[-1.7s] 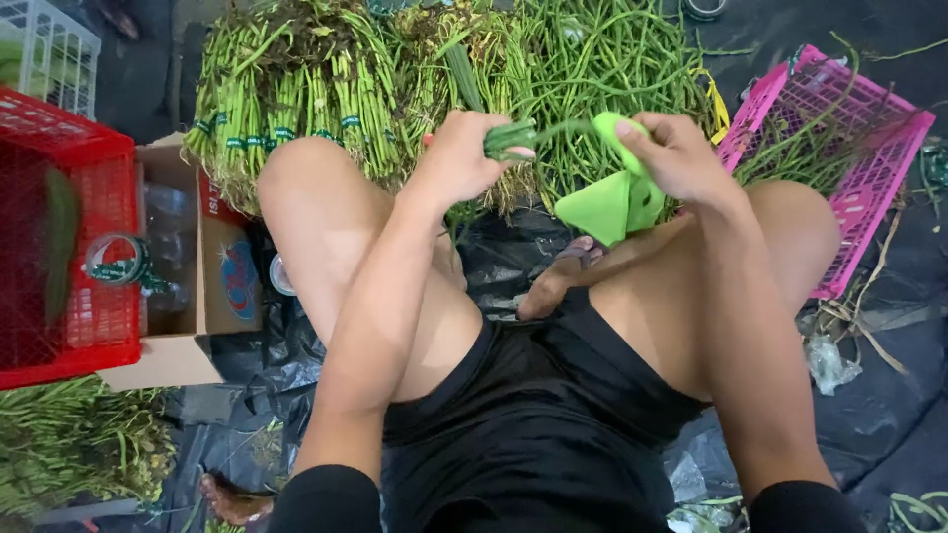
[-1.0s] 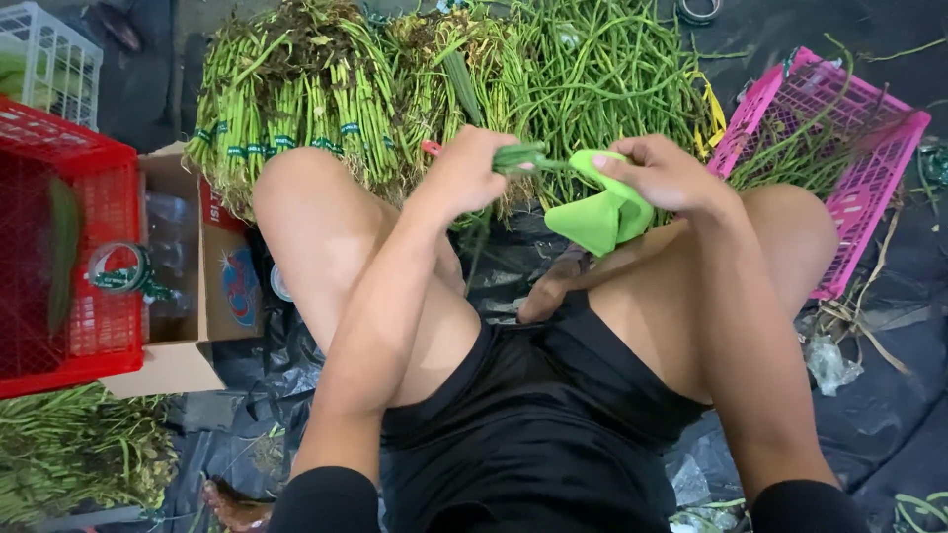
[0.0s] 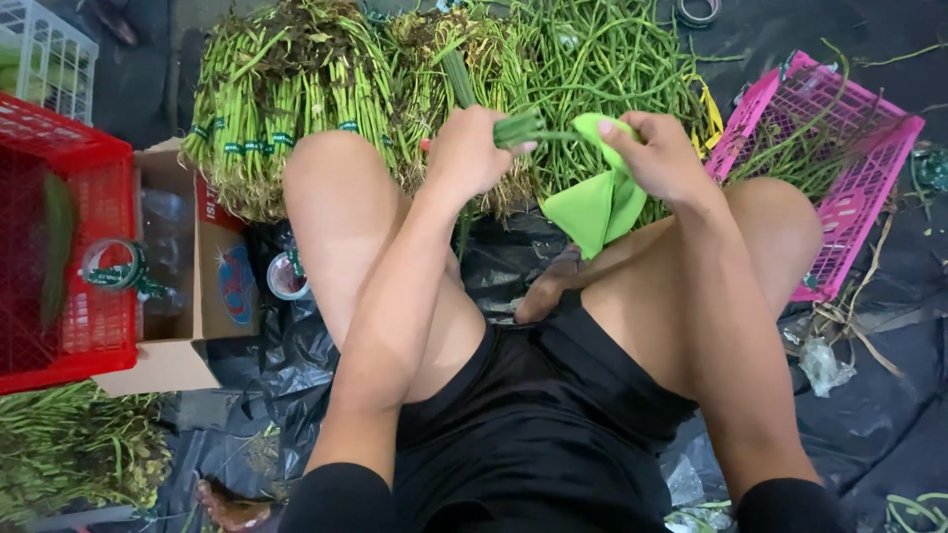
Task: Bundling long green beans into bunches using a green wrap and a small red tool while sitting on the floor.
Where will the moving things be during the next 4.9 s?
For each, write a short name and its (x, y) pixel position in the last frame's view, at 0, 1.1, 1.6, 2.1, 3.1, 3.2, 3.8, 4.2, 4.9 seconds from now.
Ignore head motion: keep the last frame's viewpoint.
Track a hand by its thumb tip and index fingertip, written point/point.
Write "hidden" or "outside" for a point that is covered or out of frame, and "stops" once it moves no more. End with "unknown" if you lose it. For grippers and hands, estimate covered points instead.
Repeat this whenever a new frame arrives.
bunch of long green beans: (507, 132) (503, 123) (540, 150) (522, 136) (546, 159) (550, 160) (531, 138) (525, 134) (536, 139)
lime green cloth: (601, 192) (612, 194) (601, 201) (595, 222) (570, 214) stops
left hand: (513, 147)/(516, 142) (527, 132)/(531, 112) (564, 174)/(563, 162) (547, 150)/(548, 140) (561, 176)/(557, 174) (562, 178)/(560, 173) (547, 127)/(558, 128) (539, 115)/(557, 117) (554, 113)/(579, 108)
right hand: (607, 131)/(607, 155) (619, 120)/(597, 124) (627, 109)/(616, 118) (579, 161)/(581, 159) (587, 133)/(584, 141) (585, 136)/(587, 151) (549, 161)/(554, 168) (540, 161)/(537, 176) (533, 174)/(537, 195)

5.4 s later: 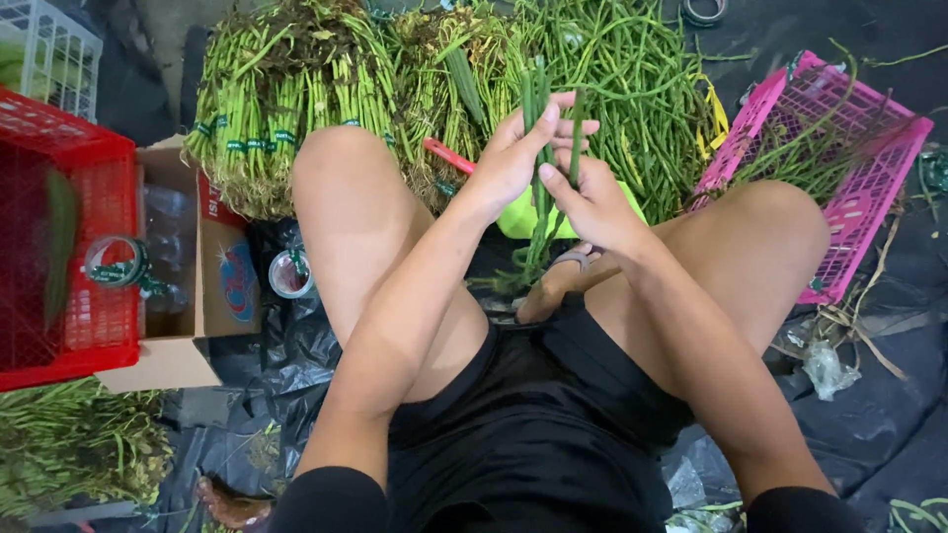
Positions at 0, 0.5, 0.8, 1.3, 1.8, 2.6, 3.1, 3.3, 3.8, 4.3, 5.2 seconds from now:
left hand: (554, 109)/(577, 99) (552, 123)/(578, 117) (541, 129)/(569, 132) (535, 127)/(569, 134) (534, 123)/(569, 127) (524, 118)/(563, 121) (524, 124)/(560, 133) (527, 127)/(562, 137) (536, 129)/(558, 143) (544, 130)/(565, 146) (554, 137)/(576, 146)
right hand: (549, 176)/(548, 192) (541, 176)/(551, 195) (535, 182)/(545, 196) (533, 187)/(543, 200) (534, 180)/(544, 199) (536, 179)/(555, 200) (539, 180)/(551, 199) (539, 182)/(551, 199) (542, 166)/(556, 229) (541, 167)/(545, 233) (539, 163)/(531, 212)

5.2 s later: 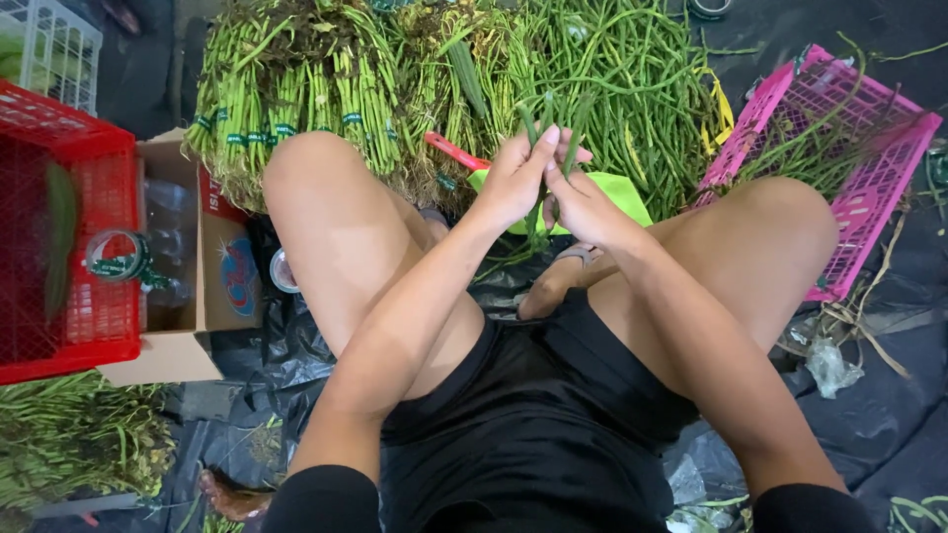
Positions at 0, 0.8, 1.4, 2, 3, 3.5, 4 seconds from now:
bunch of long green beans: (544, 170) (542, 168) (486, 158) (432, 165) (517, 239) (518, 225) (486, 228)
lime green cloth: (578, 203) (578, 203) (578, 203) (578, 203) (550, 193) (545, 206) (551, 219)
left hand: (558, 132)/(580, 140) (546, 124)/(555, 165) (434, 68)/(453, 76) (410, 107)/(435, 119) (539, 229)/(547, 254) (533, 217)/(536, 242) (505, 218)/(519, 230)
right hand: (543, 158)/(534, 207) (527, 183)/(539, 211) (515, 239)/(526, 236) (521, 259)/(517, 236) (512, 249)/(530, 252) (506, 262)/(516, 270) (517, 263)/(531, 265)

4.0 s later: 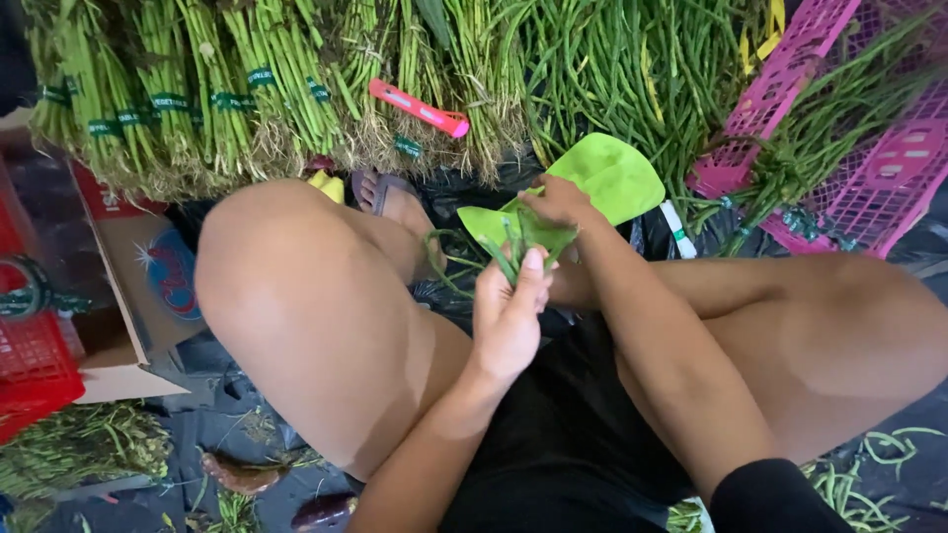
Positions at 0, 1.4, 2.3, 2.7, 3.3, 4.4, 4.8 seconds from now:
bunch of long green beans: (507, 266) (547, 284) (556, 295) (580, 345) (568, 343) (585, 323) (562, 279)
lime green cloth: (581, 190) (558, 180) (576, 166) (721, 47) (707, 117) stops
roll of green printed tape: hidden hidden hidden (609, 150) hidden (591, 160) (665, 178)
left hand: (533, 252)/(554, 268) (584, 281)/(587, 308) (605, 309)/(593, 315) (661, 366)/(644, 346) (648, 358)/(640, 330) (644, 337)/(626, 339) (633, 297)/(586, 322)
right hand: (520, 193)/(535, 188) (458, 197)/(467, 181) (561, 152)/(573, 138) (715, 48)/(762, 16) (585, 197)/(599, 161) (570, 163)/(583, 151) (657, 139)/(672, 95)

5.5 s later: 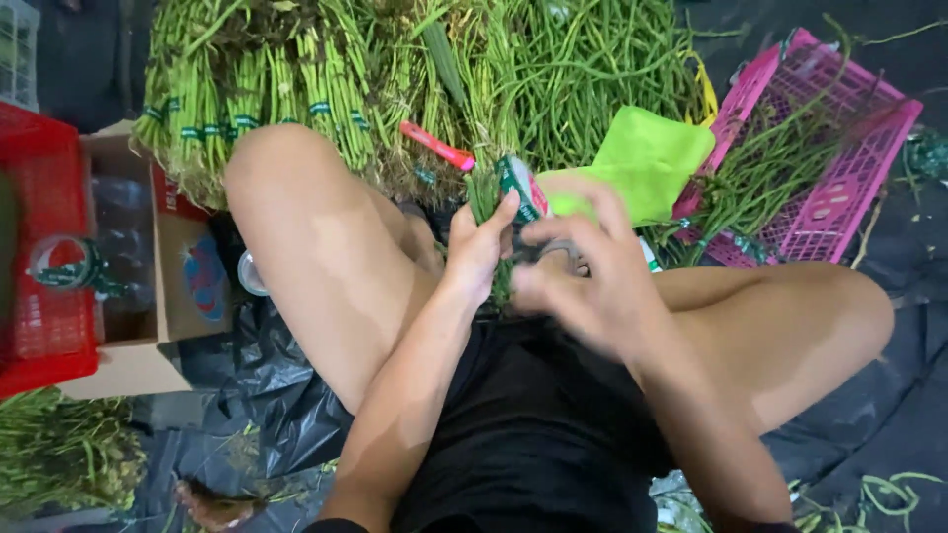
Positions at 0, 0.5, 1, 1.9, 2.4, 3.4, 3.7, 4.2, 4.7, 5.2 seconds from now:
bunch of long green beans: (483, 204) (481, 209) (476, 202) (493, 202) (476, 195) (456, 186) (465, 188) (445, 196) (453, 198) (455, 193)
roll of green printed tape: (523, 192) (521, 202) (512, 181) (562, 195) (542, 195) (521, 193) (523, 193) (497, 203) (511, 198) (515, 200)
left hand: (517, 192)/(505, 212) (511, 197)/(500, 216) (504, 186)/(495, 209) (518, 197)/(522, 187) (511, 179)/(506, 166) (494, 173)/(477, 167) (504, 181)/(484, 168) (477, 189)/(461, 181) (483, 180)/(475, 197) (493, 181)/(481, 180)
right hand: (509, 275)/(520, 228) (478, 351)/(479, 313) (455, 417)/(453, 396) (589, 179)/(587, 158) (556, 203)/(577, 176) (545, 209)/(556, 189) (544, 206)/(551, 194) (510, 227)/(520, 193) (523, 206)/(537, 183) (521, 208)/(533, 196)

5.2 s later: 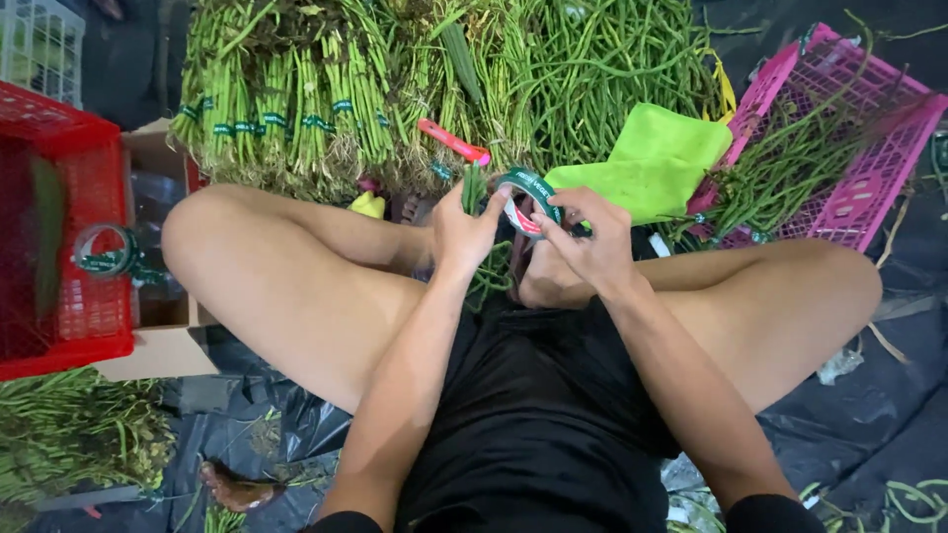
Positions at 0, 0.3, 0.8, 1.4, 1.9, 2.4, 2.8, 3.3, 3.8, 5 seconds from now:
bunch of long green beans: (472, 200) (478, 197) (490, 207) (511, 207) stops
roll of green printed tape: (529, 203) (525, 204) (528, 201) (547, 222) (537, 238) stops
left hand: (511, 188)/(498, 187) (514, 190)/(510, 168) (537, 220)/(518, 194) (545, 205)/(540, 201) (526, 221)/(520, 212) (519, 216)/(522, 203) (520, 225)/(520, 203) (522, 226)/(516, 213) (521, 219)/(520, 206) (524, 219)/(525, 202)
right hand: (537, 214)/(548, 202) (540, 213)/(545, 198) (571, 189)/(564, 189) (570, 210)/(580, 192) (549, 238)/(556, 216) (544, 242)/(546, 213) (546, 240)/(548, 221) (551, 238)/(551, 224) (547, 230)/(542, 213) (540, 236)/(548, 210)

